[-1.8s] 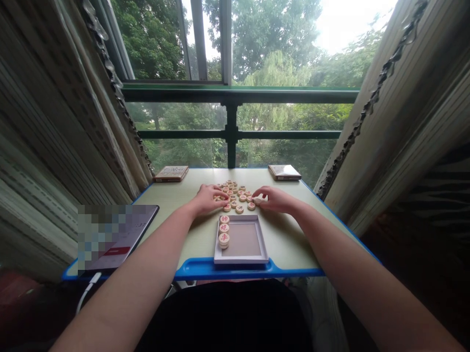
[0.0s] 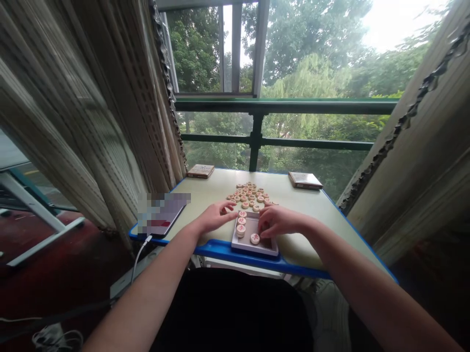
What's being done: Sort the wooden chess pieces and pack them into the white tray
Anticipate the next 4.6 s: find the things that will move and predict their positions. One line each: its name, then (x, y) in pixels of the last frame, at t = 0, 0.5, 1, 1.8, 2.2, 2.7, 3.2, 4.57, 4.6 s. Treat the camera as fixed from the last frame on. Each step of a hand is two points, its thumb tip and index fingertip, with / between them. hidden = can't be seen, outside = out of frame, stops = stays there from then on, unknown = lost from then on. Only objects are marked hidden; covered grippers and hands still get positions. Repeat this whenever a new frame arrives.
round wooden chess piece with red character: (255, 239) (246, 241) (242, 240) stops
left hand: (237, 215)/(236, 205) (234, 238)/(238, 207) (238, 221)/(239, 211) (230, 215)/(237, 210) (228, 213)/(238, 210) (239, 187)/(248, 187) (244, 193)/(251, 195) (236, 196)/(244, 199) (237, 196)/(244, 200)
right hand: (259, 238)/(258, 235) (253, 243)/(251, 241) (248, 241)/(246, 242) (248, 234)/(252, 236) (273, 196)/(270, 193) (277, 200)/(273, 199) (271, 200)/(265, 199) (262, 204)/(257, 197) (261, 206)/(255, 199)

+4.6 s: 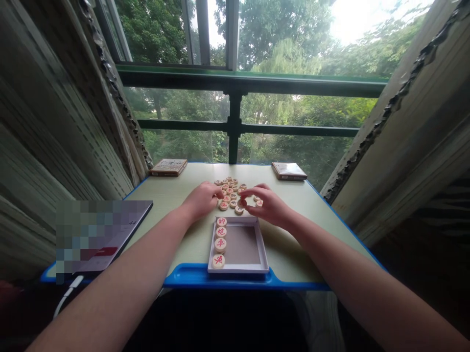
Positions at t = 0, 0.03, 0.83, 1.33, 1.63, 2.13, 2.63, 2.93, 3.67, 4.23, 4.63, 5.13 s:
round wooden chess piece with red horse character: (242, 203) (240, 206) (218, 255) stops
left hand: (214, 196)/(224, 199) (214, 197)/(224, 201) (200, 219)/(214, 218) (200, 220)/(213, 218) (200, 220)/(213, 219) (200, 221)/(213, 219) (200, 221)/(214, 219) (201, 220)/(214, 219) (201, 220)/(213, 219) (201, 220)/(213, 219) (205, 208)/(216, 206) (227, 198)/(230, 199)
right hand: (246, 205)/(238, 197) (244, 208)/(237, 200) (221, 265)/(215, 258) (221, 265)/(217, 264) (229, 244)/(227, 243) (225, 244)/(227, 243) (231, 237)/(227, 240) (228, 244)/(224, 248) (222, 263)/(218, 262) (226, 252)/(225, 253) (242, 198)/(236, 191) (248, 196)/(242, 197)

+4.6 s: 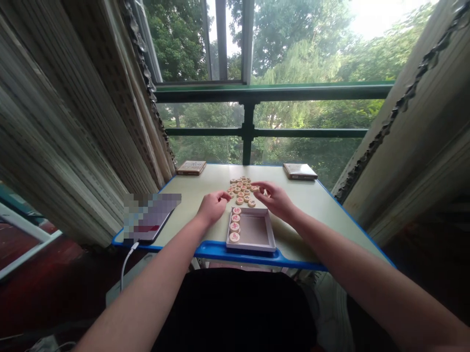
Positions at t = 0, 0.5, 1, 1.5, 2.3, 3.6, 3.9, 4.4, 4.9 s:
left hand: (224, 199)/(232, 198) (242, 193)/(244, 194) (241, 193)/(246, 189) (246, 188)/(244, 185) (243, 194)/(241, 196) (240, 195)/(234, 199) (218, 181)/(208, 190) (215, 187)/(207, 193) (228, 192)/(220, 196)
right hand: (255, 191)/(249, 185) (260, 191)/(255, 192) (260, 191)/(256, 192) (257, 192)/(254, 189) (248, 212)/(247, 212) (251, 201)/(253, 205) (258, 188)/(260, 196) (258, 189)/(260, 196) (258, 192)/(259, 198)

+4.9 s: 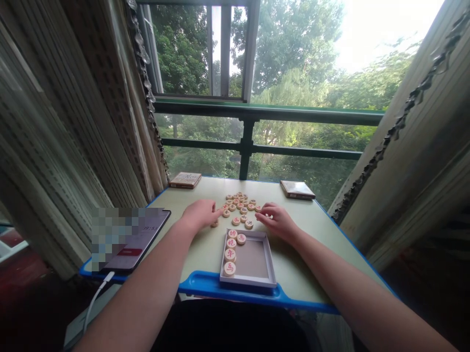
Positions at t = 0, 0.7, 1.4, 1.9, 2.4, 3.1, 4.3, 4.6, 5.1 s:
round wooden chess piece with red advisor character: hidden hidden (248, 205) (252, 208) (257, 215) (265, 207) (242, 236) stops
left hand: (224, 211)/(215, 215) (230, 205)/(226, 206) (250, 203)/(248, 205) (251, 210)/(250, 207) (232, 202)/(231, 201) (234, 208)/(234, 201) (235, 206)/(234, 205) (235, 206)/(236, 207) (235, 208)/(237, 209)
right hand: (256, 213)/(257, 219) (255, 214)/(257, 220) (252, 217)/(249, 207) (254, 215)/(251, 206) (255, 219)/(255, 215) (261, 208)/(264, 207) (244, 234)/(245, 226) (260, 206)/(255, 202) (253, 215)/(252, 212)

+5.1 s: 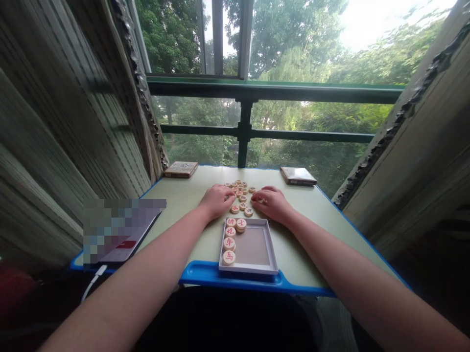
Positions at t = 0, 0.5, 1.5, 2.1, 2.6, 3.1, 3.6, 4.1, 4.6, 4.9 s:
round wooden chess piece with red advisor character: hidden (258, 203) (251, 242) (245, 238) (242, 239) stops
left hand: (234, 196)/(235, 197) (229, 192)/(231, 194) (228, 196)/(226, 203) (223, 191)/(222, 198) (222, 189)/(221, 195) (222, 189)/(221, 196) (226, 193)/(227, 197) (231, 202)/(237, 203) (238, 205)/(238, 202) (240, 204)/(239, 201)
right hand: (252, 202)/(251, 200) (256, 205)/(256, 205) (257, 246)/(253, 241) (251, 240)/(253, 239) (247, 243)/(253, 236) (244, 240)/(251, 237) (249, 213)/(253, 213) (257, 210)/(252, 212) (266, 202)/(261, 202) (264, 199)/(260, 198)

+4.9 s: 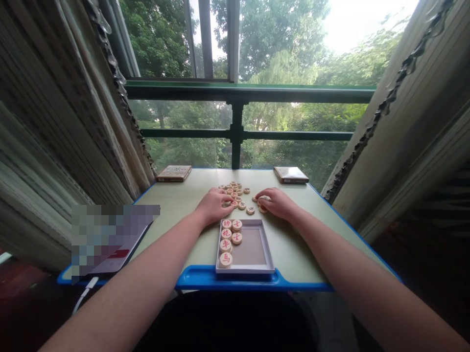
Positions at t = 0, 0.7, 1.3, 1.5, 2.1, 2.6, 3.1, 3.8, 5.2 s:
round wooden chess piece with red character: hidden hidden hidden hidden (263, 210) (260, 209) (237, 234) (238, 234) (235, 232)
left hand: (235, 205)/(234, 202) (229, 199)/(232, 198) (221, 195)/(226, 195) (219, 192)/(224, 193) (220, 195)/(225, 196) (221, 195)/(227, 194) (225, 195)/(230, 196) (226, 197)/(231, 198) (231, 208)/(232, 205)
right hand: (259, 199)/(255, 199) (255, 203)/(254, 203) (247, 213)/(245, 211) (250, 209)/(249, 207) (256, 200)/(253, 197) (254, 200)/(254, 200) (236, 241)/(235, 235) (235, 241)/(234, 233) (262, 214)/(257, 210)

